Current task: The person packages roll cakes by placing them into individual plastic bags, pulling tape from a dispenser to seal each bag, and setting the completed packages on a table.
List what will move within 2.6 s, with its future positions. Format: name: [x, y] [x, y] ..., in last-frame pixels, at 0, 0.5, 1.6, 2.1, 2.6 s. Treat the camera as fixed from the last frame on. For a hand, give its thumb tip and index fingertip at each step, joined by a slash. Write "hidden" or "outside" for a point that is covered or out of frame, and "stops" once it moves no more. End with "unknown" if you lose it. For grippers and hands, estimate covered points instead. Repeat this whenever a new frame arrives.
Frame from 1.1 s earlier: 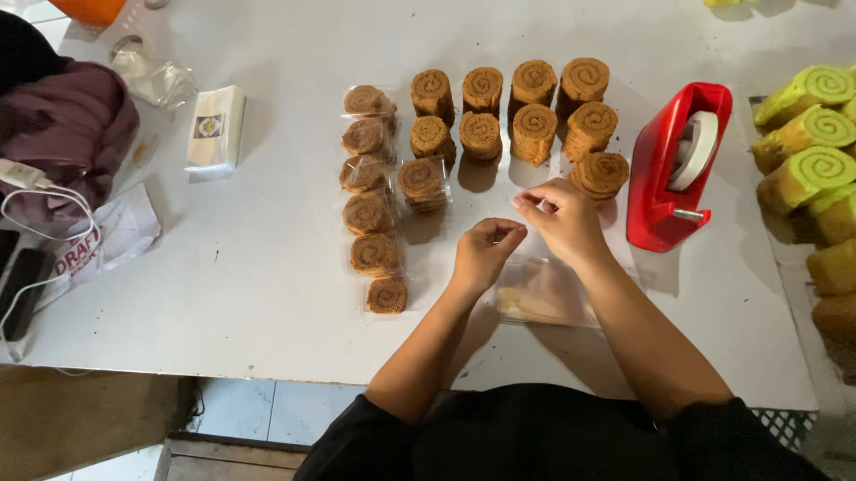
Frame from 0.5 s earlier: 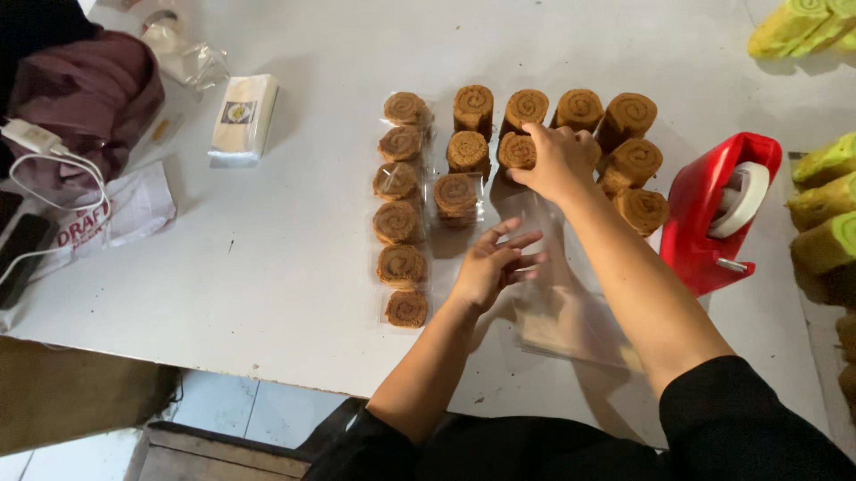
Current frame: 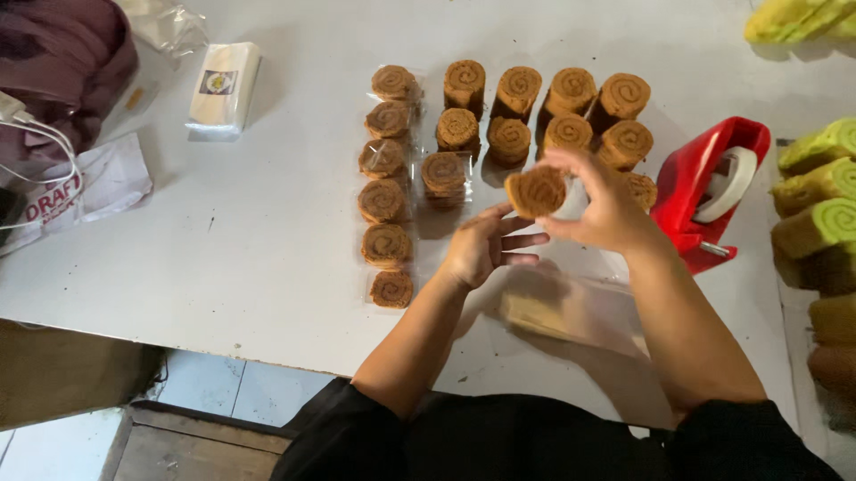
brown roll cake slice: [536, 191] [558, 239] [547, 263] [548, 262] [539, 254]
small clear plastic bag: [519, 230] [547, 244] [551, 261] [553, 261] [547, 252]
left hand: [510, 225]/[524, 200] [524, 223]/[553, 205] [538, 260]/[546, 231] [527, 259]/[545, 234] [529, 249]/[532, 225]
right hand: [536, 213]/[554, 139] [563, 265]/[561, 200] [572, 252]/[571, 246] [584, 265]/[566, 260] [595, 268]/[577, 253]

